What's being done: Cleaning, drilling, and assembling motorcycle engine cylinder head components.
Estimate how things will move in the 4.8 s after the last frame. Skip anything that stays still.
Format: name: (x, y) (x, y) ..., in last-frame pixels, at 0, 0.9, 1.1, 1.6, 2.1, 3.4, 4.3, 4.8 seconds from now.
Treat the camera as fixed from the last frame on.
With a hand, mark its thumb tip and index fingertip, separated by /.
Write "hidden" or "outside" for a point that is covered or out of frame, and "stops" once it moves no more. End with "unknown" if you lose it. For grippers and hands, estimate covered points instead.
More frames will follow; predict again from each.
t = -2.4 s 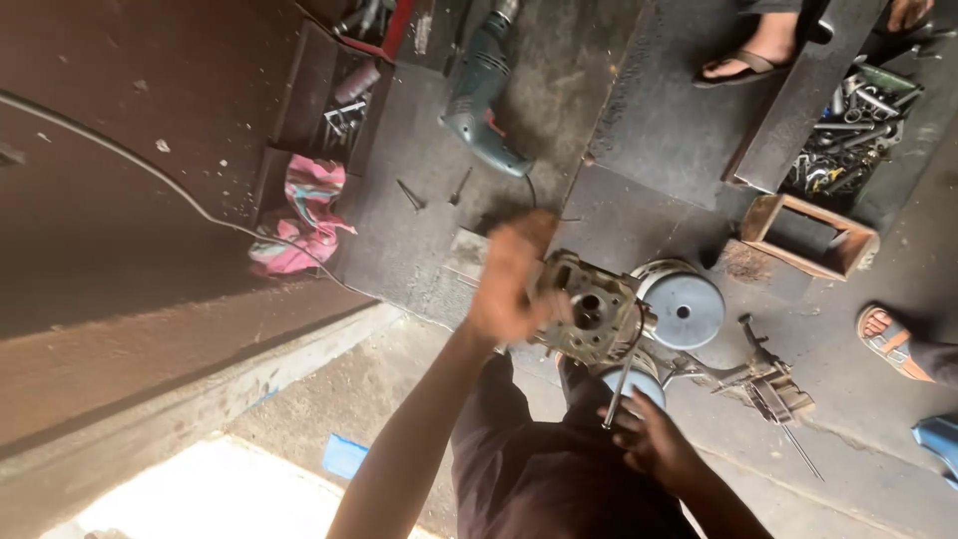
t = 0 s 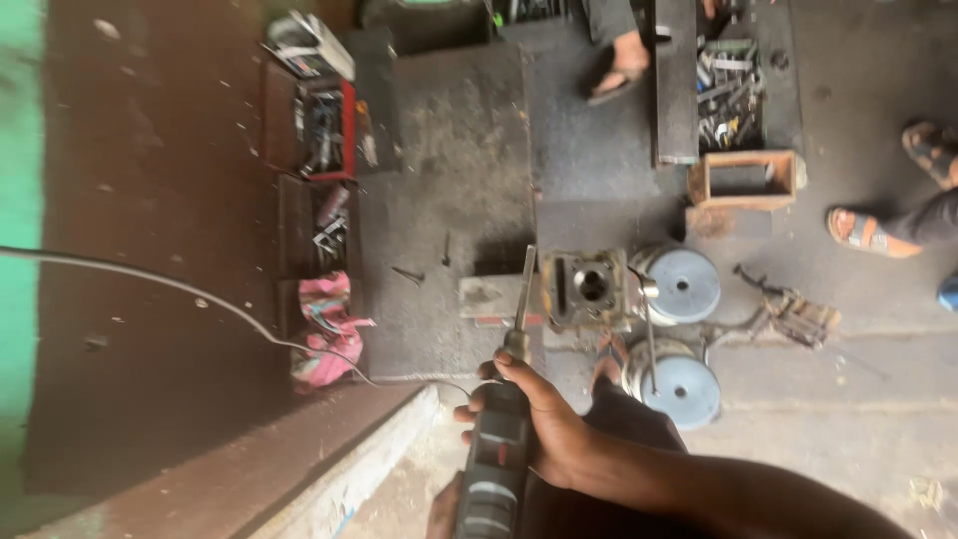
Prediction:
corded electric drill: (497, 442) (408, 412) (427, 392) (393, 327) (370, 317) (398, 319) (380, 333) (382, 324)
pink rag: (328, 329) (328, 329) (328, 329) (324, 313) (387, 374) (327, 309) stops
large twist drill bit: (525, 287) (524, 307) (473, 287) (396, 281) (415, 282) (421, 275) (386, 284) (382, 294)
metal chuck key: hidden hidden hidden hidden hidden (380, 261) (458, 285) (412, 309)
right hand: (497, 365)/(483, 379) (412, 361)/(425, 357) (410, 348)/(419, 346) (378, 316)/(385, 305) (385, 315)/(384, 304) (393, 316)/(390, 279) (464, 285)/(459, 275) (418, 307)/(421, 301)

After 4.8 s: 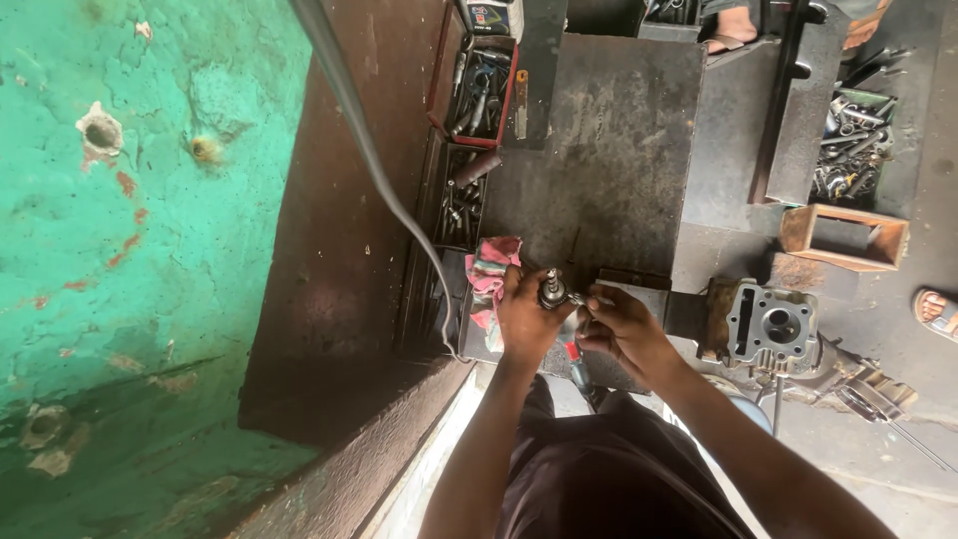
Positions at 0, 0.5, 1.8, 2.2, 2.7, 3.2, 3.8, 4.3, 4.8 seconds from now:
corded electric drill: (560, 311) (563, 320) (576, 297) (574, 294) (554, 311) (568, 305) (574, 303) (574, 314) (565, 307)
large twist drill bit: (554, 279) (561, 275) (593, 273) (586, 274) (553, 291) (576, 283) (589, 283) (588, 295) (570, 279)
left hand: (573, 301)/(553, 271) (577, 298)/(551, 261) (588, 288)/(572, 270) (586, 287)/(570, 271) (577, 293)/(552, 279) (583, 294)/(559, 278) stops
right hand: (594, 301)/(587, 294) (594, 284)/(584, 286) (601, 276)/(601, 258) (597, 271)/(590, 252) (565, 263)/(559, 262) (583, 288)/(584, 293) (582, 286)/(573, 283) (585, 278)/(577, 270) (586, 269)/(572, 263)

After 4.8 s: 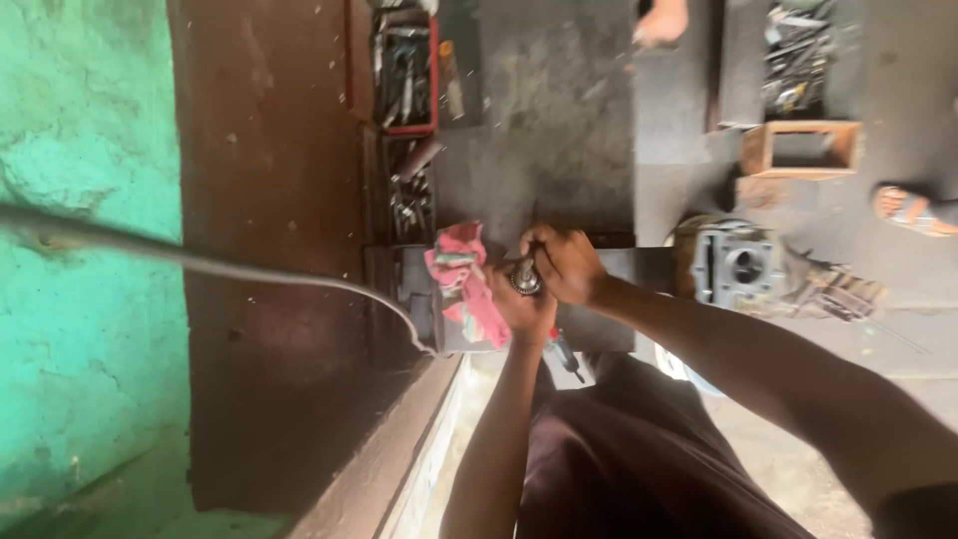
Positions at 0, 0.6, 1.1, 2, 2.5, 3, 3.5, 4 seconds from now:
corded electric drill: (531, 292) (542, 298) (536, 297) (533, 289) (535, 287) (527, 288) (520, 302) (515, 312)
large twist drill bit: (531, 262) (548, 249) (544, 255) (548, 258) (555, 269) (545, 264) (535, 266) (532, 262)
metal chuck key: hidden (571, 271) (568, 284) hidden hidden hidden (518, 239) hidden
left hand: (550, 274)/(519, 267) (560, 281)/(532, 269) (552, 282)/(520, 268) (542, 276)/(517, 263) (546, 275)/(516, 267) (539, 278)/(509, 260) (533, 300)/(500, 272) (534, 299)/(500, 276)
right hand: (543, 252)/(529, 249) (570, 256)/(559, 251) (551, 260)/(547, 269) (540, 263)/(527, 260) (534, 262)/(528, 254) (541, 265)/(534, 244) (541, 271)/(544, 276) (513, 296)/(506, 278)

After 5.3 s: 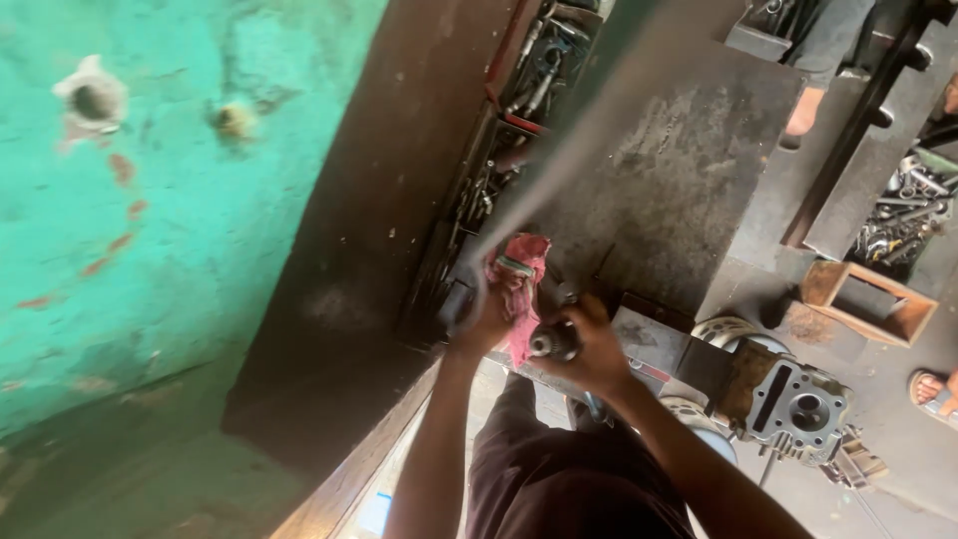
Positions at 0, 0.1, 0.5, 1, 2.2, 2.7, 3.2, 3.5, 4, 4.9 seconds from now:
corded electric drill: (555, 344) (542, 346) (571, 330) (585, 323) (559, 328) (583, 319) (533, 338) (534, 339) (539, 335) (548, 333)
left hand: (518, 312)/(513, 294) (497, 264)/(487, 249) (461, 231)/(461, 236) (459, 232)/(451, 223) (531, 218)/(521, 214) (500, 173)/(485, 149) (475, 219)/(462, 206) (497, 277)/(493, 270) (436, 296)/(425, 283) (450, 269)/(440, 251)
right hand: (531, 363)/(546, 319) (527, 356)/(542, 322) (555, 328)/(564, 314) (557, 316)/(582, 305) (532, 320)/(562, 309) (557, 309)/(580, 301) (515, 328)/(535, 320) (513, 329)/(537, 319) (521, 328)/(541, 315) (530, 326)/(551, 312)

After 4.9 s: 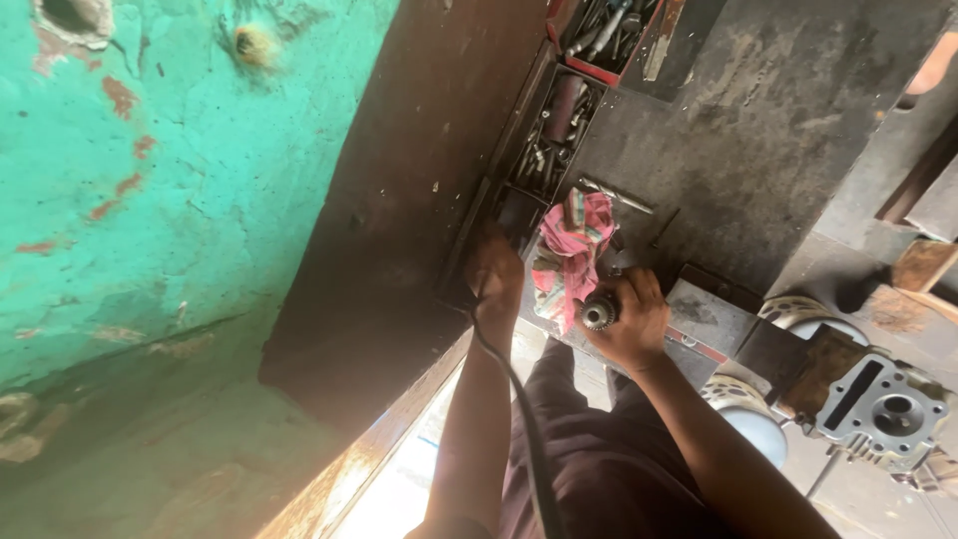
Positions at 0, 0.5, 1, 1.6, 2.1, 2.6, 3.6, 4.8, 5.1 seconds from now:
corded electric drill: (600, 311) (612, 313) (599, 310) (618, 308) (598, 315) (579, 326) (625, 314) (633, 303) (631, 310)
short metal grinding bit: hidden hidden hidden hidden hidden hidden (626, 314) (643, 302) (636, 312)
dark grey sandpaper sheet: (509, 225) (525, 231) (506, 195) (510, 234) (513, 255) (508, 261) (498, 271) stops
left hand: (499, 234)/(489, 214) (499, 241)/(492, 240) (479, 235)/(469, 231) (481, 254)/(471, 259) (507, 262)/(493, 271) (511, 216)/(508, 209) (602, 326)/(586, 302) (644, 322)/(625, 313) (631, 325)/(615, 297)
right hand: (581, 301)/(606, 289) (591, 303)/(616, 292) (584, 312)/(609, 294) (595, 298)/(620, 289) (581, 302)/(606, 292) (571, 321)/(586, 304) (602, 309)/(622, 288) (617, 299)/(634, 283) (615, 309)/(633, 284)

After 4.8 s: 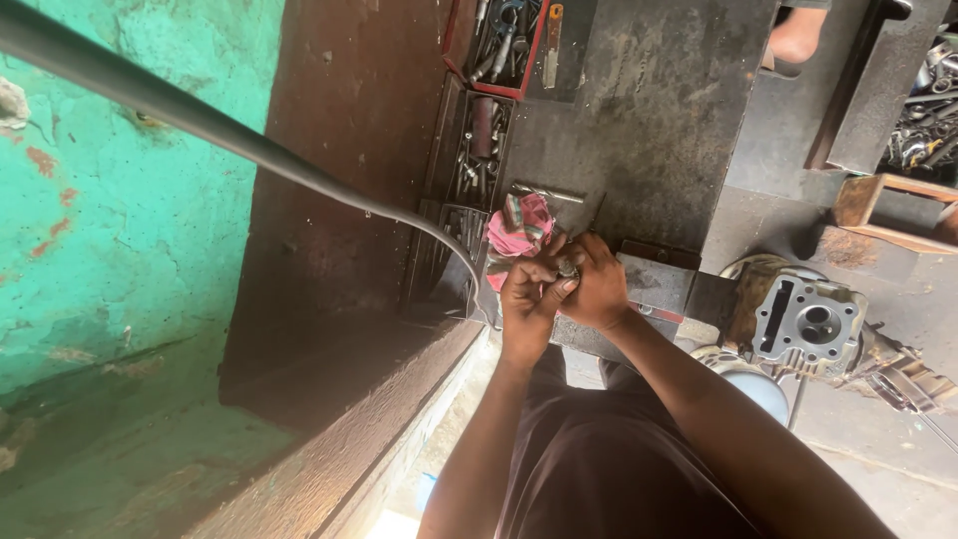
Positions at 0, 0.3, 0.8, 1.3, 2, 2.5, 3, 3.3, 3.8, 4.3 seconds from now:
corded electric drill: (569, 274) (569, 281) (580, 297) (585, 298) (588, 299) (586, 299) (574, 293) (576, 287) (576, 284) (579, 293)
large twist drill bit: (549, 192) (549, 192) (549, 192) (549, 192) (549, 192) (549, 192) (549, 192) (546, 191) (524, 152) hidden
left hand: (572, 284)/(553, 279) (564, 290)/(541, 268) (581, 273)/(579, 263) (580, 272)/(574, 270) (579, 273)/(573, 271) (578, 270)/(572, 266) (592, 263)/(572, 262) (597, 259)/(579, 258) stops
right hand: (555, 275)/(564, 256) (555, 284)/(565, 257) (586, 325)/(607, 285) (604, 331)/(623, 324) (606, 331)/(624, 324) (604, 330)/(624, 324) (611, 271)/(624, 266) (560, 204)/(567, 187) (527, 168)/(536, 174) (598, 315)/(619, 275)

